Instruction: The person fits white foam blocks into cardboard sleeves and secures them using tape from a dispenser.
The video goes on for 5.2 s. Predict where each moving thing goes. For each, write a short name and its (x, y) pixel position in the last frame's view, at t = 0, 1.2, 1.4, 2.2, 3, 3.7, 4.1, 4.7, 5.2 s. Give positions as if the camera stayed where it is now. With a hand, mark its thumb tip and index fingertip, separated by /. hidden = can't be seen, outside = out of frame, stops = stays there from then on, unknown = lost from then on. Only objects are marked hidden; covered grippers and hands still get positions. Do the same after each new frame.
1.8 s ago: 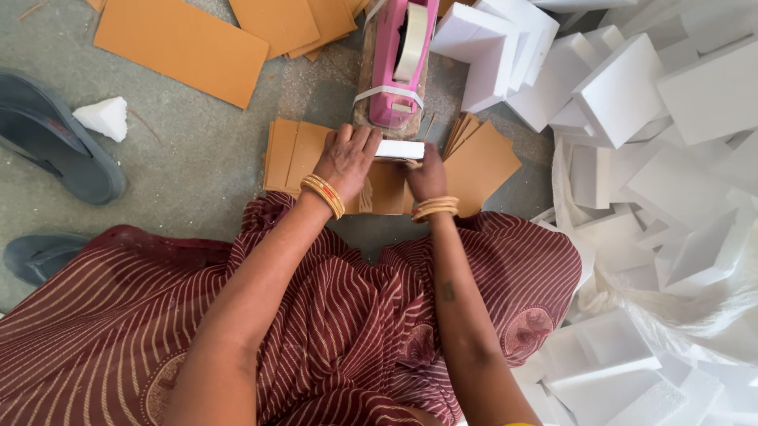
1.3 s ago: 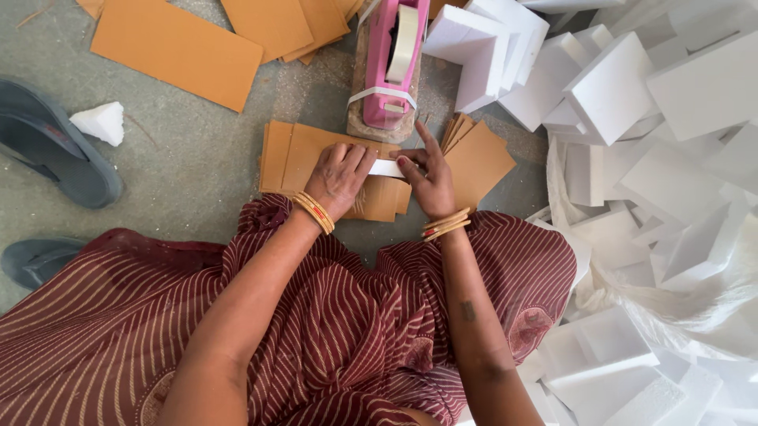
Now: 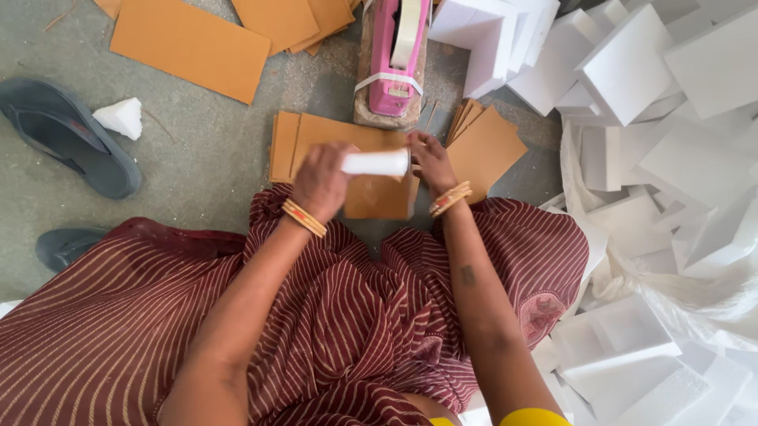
white foam corner with cardboard lining: (377, 175) (390, 165) (391, 164) (394, 157) (394, 159) (386, 161) (385, 164) (390, 178) (373, 168)
left hand: (352, 169)/(349, 149) (375, 169)/(377, 131) (374, 168)/(375, 132) (377, 154)/(367, 118) (376, 157)/(368, 122) (368, 163)/(367, 128) (368, 164)/(367, 133) (377, 183)/(383, 159) (352, 161)/(344, 139)
right hand: (405, 143)/(406, 135) (395, 178)/(405, 146) (398, 169)/(404, 142) (389, 178)/(388, 174) (392, 169)/(403, 175) (388, 120)/(406, 79) (391, 117)/(413, 78) (399, 164)/(417, 125) (435, 137)/(435, 123)

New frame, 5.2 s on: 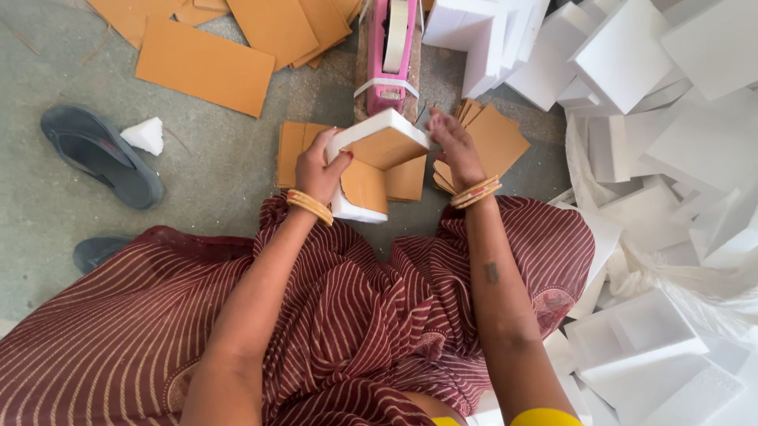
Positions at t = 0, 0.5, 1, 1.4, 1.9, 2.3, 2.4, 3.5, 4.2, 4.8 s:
white foam corner with cardboard lining: (373, 160) (380, 155) (362, 165) (358, 167) (322, 152) (321, 157) (320, 158) (389, 128) hidden hidden
white foam corner block: (623, 56) (623, 56) (623, 56) (623, 56) (623, 56) (623, 56) (623, 56) (623, 56) (623, 56) (660, 20)
nested stack of white foam corners: (557, 50) (557, 50) (557, 50) (557, 50) (557, 50) (557, 50) (557, 50) (557, 50) (557, 50) (585, 49)
left hand: (351, 154)/(343, 133) (351, 153)/(345, 137) (373, 163)/(349, 142) (356, 166)/(349, 151) (316, 159)/(312, 138) (307, 140)/(319, 110) (302, 137)/(317, 109) (349, 161)/(345, 134) (326, 161)/(313, 141) (337, 172)/(311, 133)
right hand: (432, 126)/(434, 114) (397, 151)/(403, 132) (382, 156)/(393, 131) (378, 160)/(389, 132) (391, 149)/(382, 110) (362, 183)/(361, 118) (360, 183)/(359, 118) (434, 149)/(451, 105) unknown

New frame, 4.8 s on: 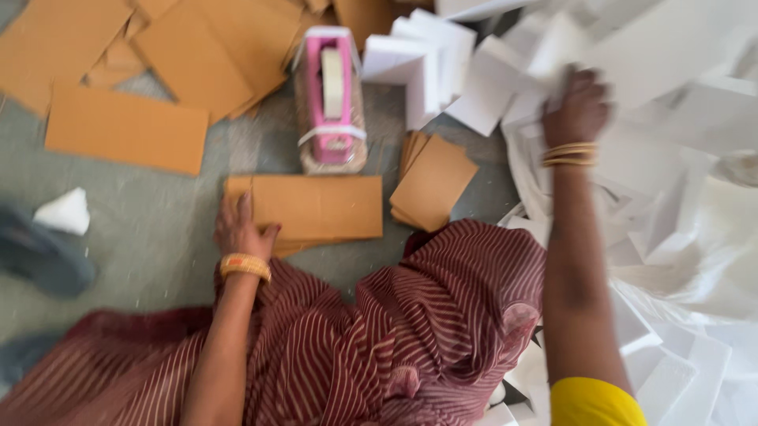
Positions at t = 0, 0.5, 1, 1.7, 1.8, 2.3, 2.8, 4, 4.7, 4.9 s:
white foam corner block: (554, 57) (427, 164) (351, 223) (333, 222) (327, 227) (330, 218) (324, 226) (324, 219) stops
nested stack of white foam corners: (497, 80) (499, 88) (500, 126) stops
long brown cardboard sheet: (317, 207) (317, 207) (289, 209) (283, 219) (278, 220) hidden hidden hidden hidden hidden
folded brown cardboard piece: (434, 182) (434, 182) (434, 182) (434, 182) (434, 182) (434, 182) (434, 182) (434, 182) (418, 181) (414, 179)
left hand: (279, 226)/(245, 190) (274, 222)/(248, 190) (269, 216)/(250, 194) (267, 212)/(257, 209) (266, 212)/(257, 206) (322, 228)/(300, 190) (301, 214)/(314, 174) (314, 209)/(301, 185) stops
right hand: (554, 97)/(583, 62) (487, 148)/(498, 124) (372, 200)/(366, 181) (350, 195)/(330, 186) (339, 200)/(319, 192) (329, 198)/(315, 163) (328, 210)/(323, 186) (362, 192)/(361, 176) (429, 181)/(458, 142) (429, 178)/(459, 142)

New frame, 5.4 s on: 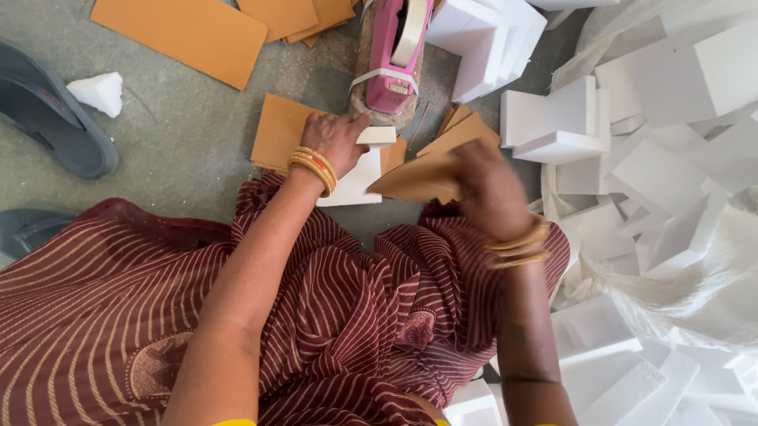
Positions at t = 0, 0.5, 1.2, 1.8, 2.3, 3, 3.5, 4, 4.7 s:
folded brown cardboard piece: (420, 178) (355, 183) (363, 178) (355, 177) (359, 178) (363, 175) (369, 176) (370, 172) (363, 175)
left hand: (364, 150)/(363, 121) (365, 151)/(366, 135) (345, 157)/(358, 124) (349, 156)/(347, 119) (355, 155)/(342, 121) (364, 147)/(355, 124) (365, 148)/(356, 117) (365, 148)/(360, 119) (359, 148)/(360, 120)
right hand: (458, 178)/(453, 158) (378, 163)/(367, 151) (379, 162)/(405, 113) (365, 154)/(381, 128) (367, 156)/(386, 128) (385, 154)/(398, 131) (384, 153)/(397, 129) (416, 69)/(408, 77) (379, 155)/(380, 160)

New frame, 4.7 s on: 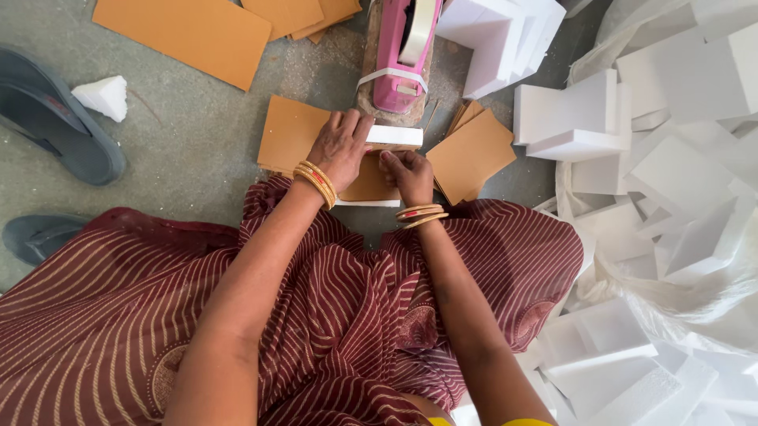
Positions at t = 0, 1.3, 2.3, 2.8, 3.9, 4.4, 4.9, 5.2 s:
white foam corner block: (383, 157) (380, 159) (366, 138) (364, 151) (378, 155) (374, 151) (380, 157) (386, 159)
folded brown cardboard piece: (372, 176) (376, 176) (368, 144) (365, 168) (376, 178) (376, 176) (380, 177) (382, 179)
left hand: (367, 148)/(369, 120) (349, 152)/(371, 119) (328, 144)/(312, 124) (357, 189)/(337, 170) (373, 154)/(363, 97) (374, 153)/(341, 111) (374, 151)/(375, 118) (373, 153)/(376, 125)
right hand: (388, 155)/(389, 159) (398, 113)/(420, 76) (403, 157)/(415, 139) (384, 151)/(396, 98) (389, 154)/(404, 125) (390, 153)/(405, 124) (397, 158)/(404, 130) (435, 107)/(430, 88)

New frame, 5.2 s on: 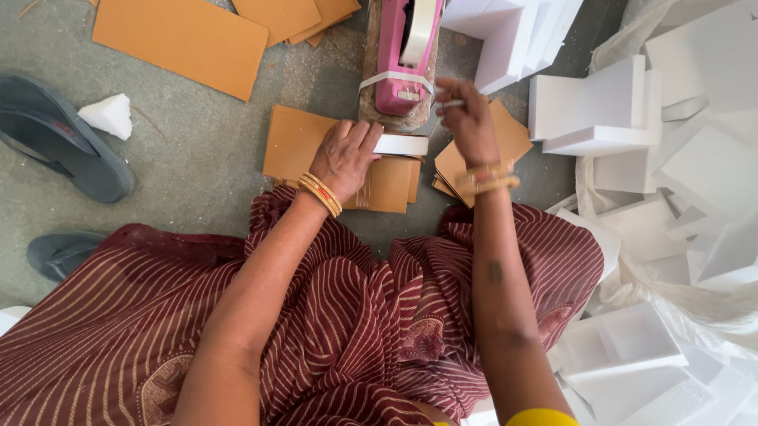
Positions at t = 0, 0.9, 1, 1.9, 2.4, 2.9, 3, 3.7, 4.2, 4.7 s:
white foam corner block: (388, 163) (386, 165) (388, 162) (386, 169) (386, 167) (384, 189) (386, 189) (385, 158) (393, 160) (396, 163)
folded brown cardboard piece: (385, 183) (378, 187) (380, 184) (383, 187) (384, 184) (379, 212) (381, 210) (389, 171) (396, 172) (397, 176)
left hand: (375, 157)/(376, 128) (375, 157)/(379, 125) (375, 156)/(379, 125) (357, 165)/(377, 135) (359, 162)/(377, 135) (361, 185)/(378, 167) (360, 184)/(376, 164) (370, 194)/(349, 138) (380, 153)/(378, 120) (378, 157)/(374, 124)
right hand: (437, 106)/(431, 87) (395, 158)/(401, 163) (392, 158)/(408, 157) (400, 116)/(418, 73) (398, 127)/(426, 79) (399, 156)/(411, 131) (402, 151)/(409, 134) (417, 179)/(430, 150) (416, 175)/(429, 147) (446, 102)/(435, 96)

